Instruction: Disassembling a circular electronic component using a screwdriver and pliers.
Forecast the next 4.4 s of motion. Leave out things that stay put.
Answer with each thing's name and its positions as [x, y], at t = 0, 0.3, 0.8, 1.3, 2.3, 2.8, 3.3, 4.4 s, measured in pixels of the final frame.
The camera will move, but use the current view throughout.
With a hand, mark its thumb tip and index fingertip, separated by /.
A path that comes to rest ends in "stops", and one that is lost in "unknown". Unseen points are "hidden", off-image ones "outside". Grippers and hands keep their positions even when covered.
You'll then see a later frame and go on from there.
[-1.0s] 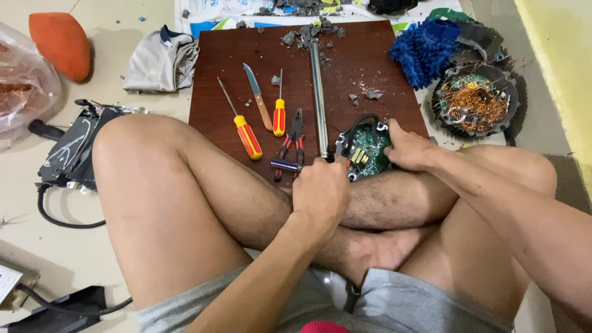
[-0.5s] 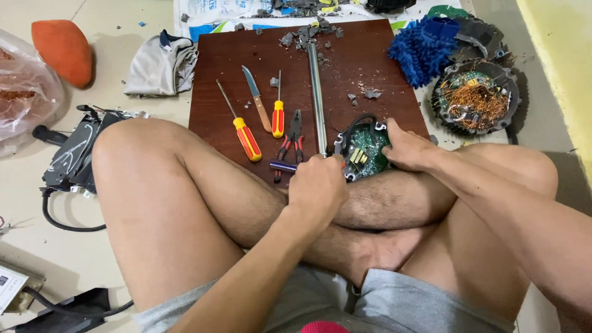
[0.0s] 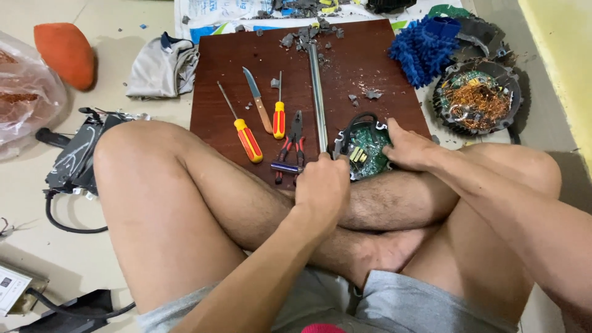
round black housing with green circuit board: [364, 149] [365, 147] [374, 147] [375, 145] [394, 130] [384, 140] [379, 142] [379, 138]
blue and orange screwdriver: [337, 162] [337, 151] [340, 161] [335, 164] [268, 144] stops
long thin screwdriver with dark handle: hidden hidden hidden [341, 178] [325, 161] [347, 169] [355, 170] [330, 160]
left hand: [334, 180]/[338, 174] [335, 160]/[336, 159] [343, 167]/[345, 165] [333, 152]/[333, 160] [320, 169]/[309, 169] [329, 195]/[341, 185] [345, 197]/[352, 199] [323, 163]/[312, 169]
right hand: [383, 153]/[385, 129] [380, 148]/[383, 124] [389, 143]/[394, 118] [393, 144]/[400, 117] [403, 113]/[409, 108] [394, 118]/[391, 111] [382, 107]/[390, 109] [376, 101]/[384, 110]

